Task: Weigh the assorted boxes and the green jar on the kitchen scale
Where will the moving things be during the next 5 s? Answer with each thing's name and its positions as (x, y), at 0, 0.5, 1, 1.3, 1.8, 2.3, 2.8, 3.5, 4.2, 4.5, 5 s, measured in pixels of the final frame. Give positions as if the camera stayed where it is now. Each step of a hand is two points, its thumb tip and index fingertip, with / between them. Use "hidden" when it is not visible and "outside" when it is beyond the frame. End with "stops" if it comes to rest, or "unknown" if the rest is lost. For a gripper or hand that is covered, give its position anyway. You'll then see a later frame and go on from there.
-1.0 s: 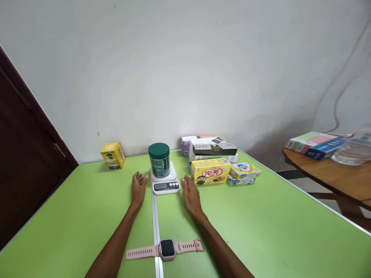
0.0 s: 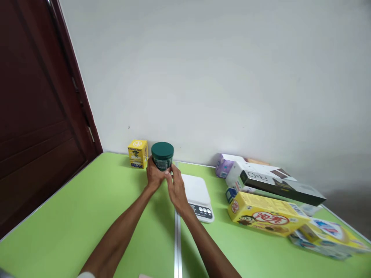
yellow snack box with red lettering: (267, 215) (267, 215) (267, 215) (267, 215) (278, 214) (197, 177) (194, 180) (153, 175) (131, 164) stops
left hand: (170, 168)/(156, 157) (165, 162)/(152, 153) (167, 162)/(150, 153) (228, 200)/(210, 171) (258, 216)/(255, 201) (188, 181)/(183, 167) (181, 188)/(169, 171) (149, 185)/(138, 172) (130, 174)/(120, 165) (130, 179)/(123, 171) (176, 199)/(168, 183)
right hand: (167, 172)/(170, 162) (158, 178)/(163, 167) (221, 222)/(219, 205) (302, 238)/(312, 227) (329, 240)/(317, 222) (223, 194)/(220, 182) (225, 203)/(222, 194) (166, 192)/(171, 179) (136, 188)/(143, 171) (136, 214)/(143, 191) outside

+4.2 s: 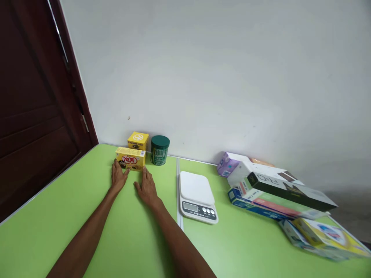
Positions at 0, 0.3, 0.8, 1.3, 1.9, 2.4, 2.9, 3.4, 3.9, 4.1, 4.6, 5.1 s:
stacked pair of soap boxes: (322, 239) (322, 239) (322, 239) (318, 233) (301, 260) (285, 270) (248, 236) (202, 185) (201, 186) (201, 186) (201, 187) (187, 178)
left hand: (128, 169)/(117, 159) (129, 175)/(120, 166) (182, 201)/(173, 183) (308, 261)/(286, 219) (300, 277)/(283, 244) outside/(263, 248) (238, 253)/(231, 219) (196, 197)/(193, 180) (178, 194)/(171, 180) (171, 198)/(164, 190) (193, 195)/(188, 174) (180, 189)/(178, 174)
right hand: (135, 184)/(142, 167) (136, 214)/(143, 189) outside outside/(335, 225) outside/(322, 251) outside/(300, 260) (267, 264)/(260, 235) (207, 198)/(210, 187) (226, 208)/(223, 196) (233, 215)/(226, 210) (206, 198)/(213, 178) (190, 190)/(195, 181)

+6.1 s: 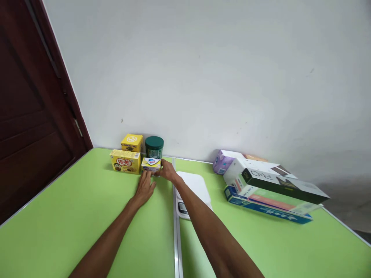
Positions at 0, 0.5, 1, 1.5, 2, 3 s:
long black and white box: (283, 185) (283, 185) (283, 185) (294, 182) (195, 184) (190, 194)
left hand: (154, 182)/(155, 174) (153, 183)/(152, 177) (223, 193)/(216, 179) (284, 192)/(256, 163) (182, 194)/(170, 171) (176, 208)/(165, 183)
right hand: (156, 175)/(156, 164) (204, 198)/(202, 187) (360, 234)/(345, 221) (350, 206)/(328, 187) (227, 203)/(217, 187) (218, 215)/(211, 195)

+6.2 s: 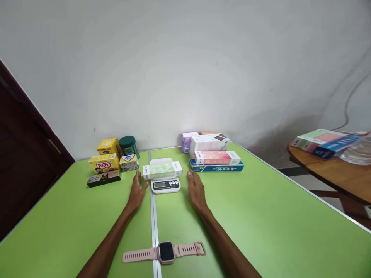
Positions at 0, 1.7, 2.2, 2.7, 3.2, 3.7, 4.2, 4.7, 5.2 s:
long light green box: (162, 169) (102, 174) stops
long pink box: (217, 158) (217, 158) (217, 158) (217, 157) (204, 156) (162, 166) (162, 167) (153, 165) (99, 169)
left hand: (147, 183)/(139, 171) (94, 180)/(86, 177) (118, 180)/(98, 168) (205, 164)/(190, 154) (193, 163)/(181, 154) (148, 174)/(142, 166) (145, 176)/(139, 168) (142, 180)/(133, 168) (88, 175)/(80, 172)

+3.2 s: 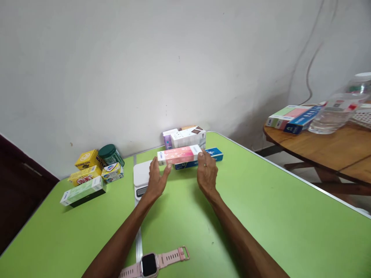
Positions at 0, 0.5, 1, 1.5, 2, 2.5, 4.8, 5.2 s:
long pink box: (180, 154) (143, 172) (143, 172) (132, 173) (78, 187) (79, 190) stops
long blue toothpaste box: (196, 160) (196, 160) (196, 160) (196, 160) (196, 160) (196, 160) (196, 160) (147, 173)
left hand: (168, 165)/(159, 156) (129, 183)/(124, 175) (125, 186)/(121, 178) (121, 191)/(113, 180) (64, 198)/(58, 195) (76, 200)/(54, 199) (122, 189)/(117, 181) (123, 192)/(114, 182)
right hand: (201, 153)/(198, 148) (160, 172)/(164, 165) (165, 173)/(166, 168) (146, 179)/(150, 167) (87, 187)/(93, 177) (124, 191)/(127, 176) (170, 171)/(171, 165) (157, 175)/(161, 165)

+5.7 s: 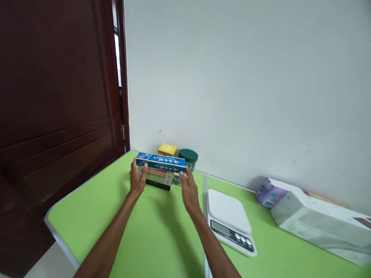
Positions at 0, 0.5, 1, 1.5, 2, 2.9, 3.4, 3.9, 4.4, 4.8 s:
large white box with brown picture: (325, 227) (325, 227) (325, 227) (329, 220) (334, 228) (237, 201) (237, 201) (251, 203) (165, 192) (151, 183)
left hand: (145, 164)/(138, 157) (146, 168)/(130, 158) (235, 201)/(215, 173) unknown
right hand: (181, 172)/(183, 165) (184, 186)/(189, 173) outside/(361, 271) outside outside/(367, 254) (303, 252)/(287, 240) (307, 252)/(285, 236) (282, 217)/(269, 205) (178, 203)/(181, 186) (157, 191)/(164, 178)

